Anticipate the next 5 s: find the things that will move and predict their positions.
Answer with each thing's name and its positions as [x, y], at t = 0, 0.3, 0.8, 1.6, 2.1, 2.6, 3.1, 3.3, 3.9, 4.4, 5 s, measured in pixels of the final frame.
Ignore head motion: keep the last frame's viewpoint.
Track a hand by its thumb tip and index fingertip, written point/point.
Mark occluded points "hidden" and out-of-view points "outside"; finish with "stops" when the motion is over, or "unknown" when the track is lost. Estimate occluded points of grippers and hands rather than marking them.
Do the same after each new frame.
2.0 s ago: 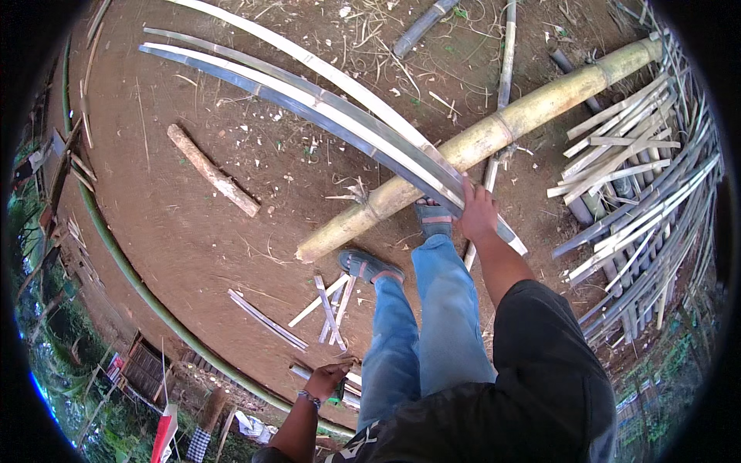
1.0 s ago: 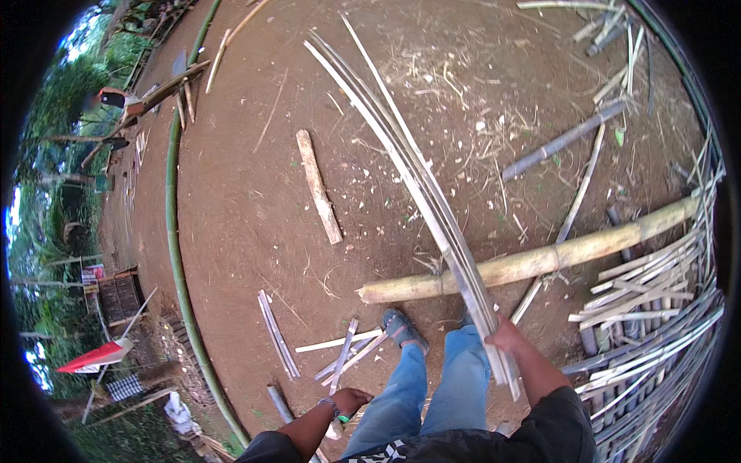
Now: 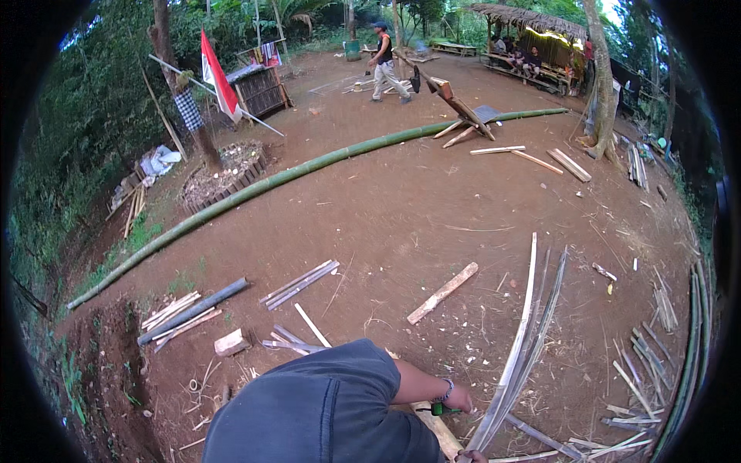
bundle of long bamboo strips: [529, 341] [539, 346] [523, 340] [589, 307] [592, 270] [448, 195] [268, 147] [236, 164] [261, 125] [304, 75] [385, 46]
small green tape measure: [438, 409] [414, 395] [428, 390] [457, 376] [512, 394] [453, 316] [319, 206] hidden hidden hidden [349, 78]
left hand: [470, 415]/[467, 414] [447, 401]/[441, 398] [352, 381]/[351, 378] [498, 369]/[489, 372] [555, 403]/[572, 383] [461, 333]/[472, 323] [331, 210]/[344, 202] [317, 197]/[329, 186] [337, 131]/[342, 126] [349, 88]/[352, 86] [352, 78]/[351, 72]
right hand: [474, 454]/[461, 454] [491, 453]/[483, 455] [481, 436]/[483, 435] [493, 455]/[512, 445] outside [474, 422]/[500, 405] [400, 275]/[409, 252] [387, 239]/[393, 225] [375, 170]/[376, 165] [369, 129]/[373, 126] [376, 93]/[381, 91]

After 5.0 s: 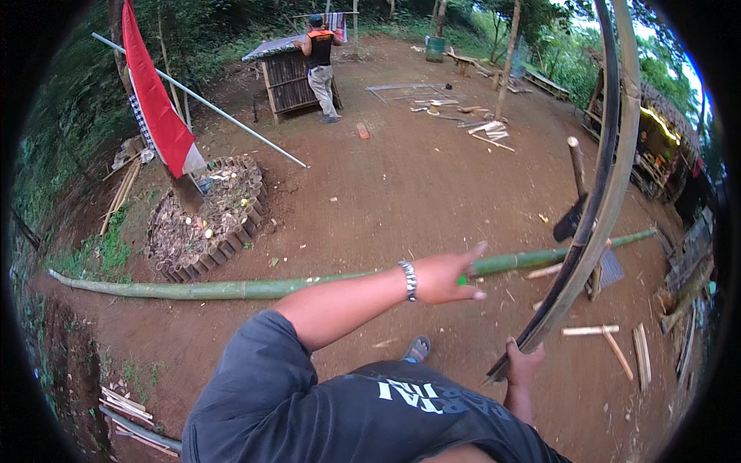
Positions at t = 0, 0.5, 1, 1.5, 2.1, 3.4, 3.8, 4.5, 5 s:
bundle of long bamboo strips: [610, 174] [555, 106] [497, 81] [480, 74] [469, 56] [466, 69] [472, 81] [473, 87] [472, 89]
small green tape measure: [462, 279] [387, 259] [341, 246] [361, 165] hidden [421, 122] [444, 124] [465, 122] [476, 113]
left hand: [477, 298]/[481, 241] [319, 306]/[313, 310] [360, 198]/[357, 202] [382, 132]/[378, 135] [397, 126]/[395, 129] [430, 96]/[428, 98] [449, 94]/[447, 97] [465, 92]/[460, 95] [475, 90]/[473, 97]
right hand: [510, 341]/[523, 337] [526, 198]/[532, 195] [481, 132]/[487, 131] [470, 109]/[475, 110] [466, 90]/[470, 91] [471, 79]/[473, 81] [473, 83]/[475, 84] stops

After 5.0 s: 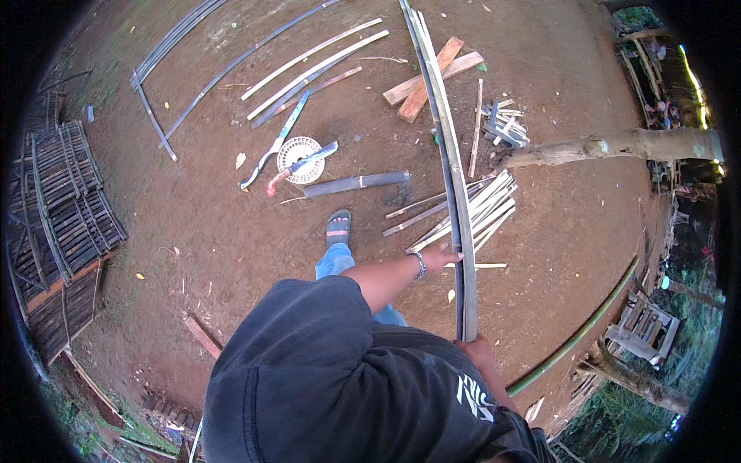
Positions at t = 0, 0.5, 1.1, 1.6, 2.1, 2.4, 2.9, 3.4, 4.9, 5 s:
bundle of long bamboo strips: [453, 168] [444, 148] [493, 118] [406, 100] [243, 98] [213, 102] [213, 103] [221, 101] [248, 103] [248, 103]
long bamboo strip with a dark patch: hidden hidden hidden hidden hidden hidden hidden [237, 107] [243, 136] [238, 138]
left hand: [461, 256]/[444, 243] [465, 232]/[437, 228] [498, 180]/[462, 162] [375, 234]/[365, 210] [199, 209]/[204, 184] [177, 193]/[183, 175] [174, 181]/[181, 168] [203, 153]/[208, 151] [174, 264]/[182, 267] [170, 269]/[177, 271]
right hand: [454, 344]/[467, 341] [438, 342]/[452, 343] [470, 289]/[472, 288] [378, 162]/[382, 162] [210, 154]/[217, 162] [194, 155]/[204, 157] [192, 155]/[204, 160] [191, 165]/[199, 162] [305, 186]/[311, 188] [303, 187]/[310, 187]

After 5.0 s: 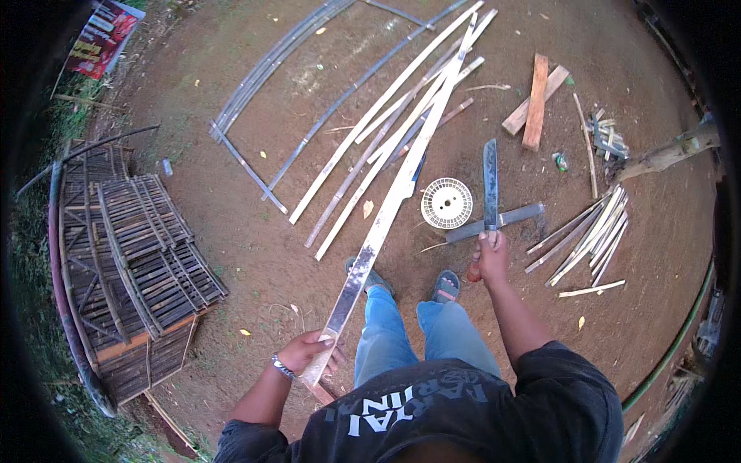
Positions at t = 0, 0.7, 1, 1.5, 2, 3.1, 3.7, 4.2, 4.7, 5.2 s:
long bamboo strip with a dark patch: [402, 185] [349, 313] [315, 327] [70, 393] outside outside outside outside outside outside
machete with a reddish handle: [490, 208] [382, 289] [322, 366] [192, 418] [227, 456] [297, 398] outside outside outside outside
left hand: [330, 346]/[336, 346] outside outside/[315, 462] [248, 462]/[220, 447] unknown
right hand: [478, 234]/[483, 234] [355, 314]/[365, 315] [299, 381]/[314, 377] [233, 456]/[232, 431] outside/[273, 460] [316, 404]/[306, 394] outside/[316, 459] outside outside outside

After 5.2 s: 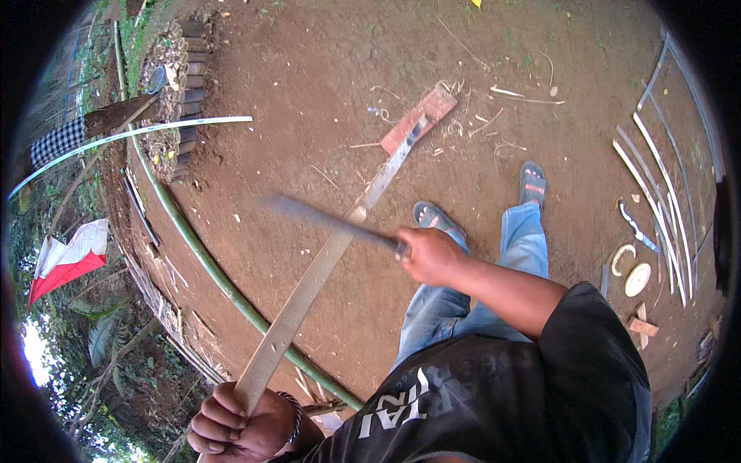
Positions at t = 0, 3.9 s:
long bamboo strip with a dark patch: [284, 328] [308, 268]
machete with a reddish handle: [345, 227] [375, 189]
left hand: [205, 462]/[226, 450] outside
right hand: [406, 255]/[401, 237] [433, 217]/[430, 203]

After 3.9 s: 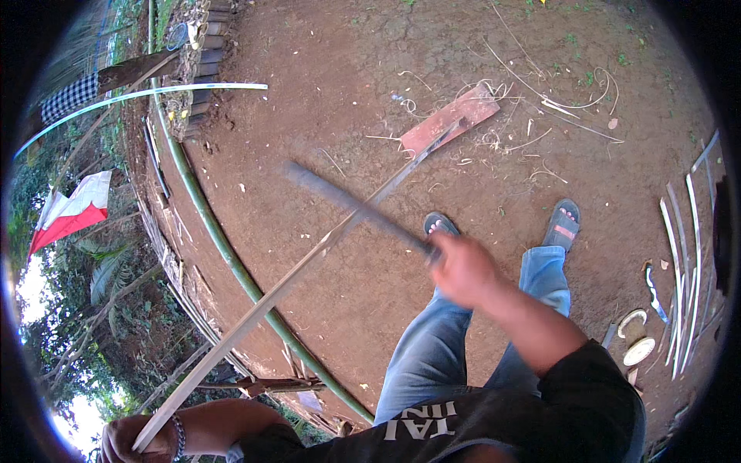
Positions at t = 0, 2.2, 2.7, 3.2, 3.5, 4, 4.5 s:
long bamboo strip with a dark patch: [269, 301] hidden hidden [268, 255] [252, 315] [264, 342] [272, 342]
machete with a reddish handle: [370, 214] [468, 138] [457, 141] [489, 148] [383, 197] [281, 364] [373, 241]
right hand: [435, 266]/[436, 246] [487, 178]/[486, 172] [485, 176]/[484, 169] [485, 187]/[491, 186] [431, 278]/[443, 258] [372, 367]/[372, 348] [426, 300]/[427, 281]

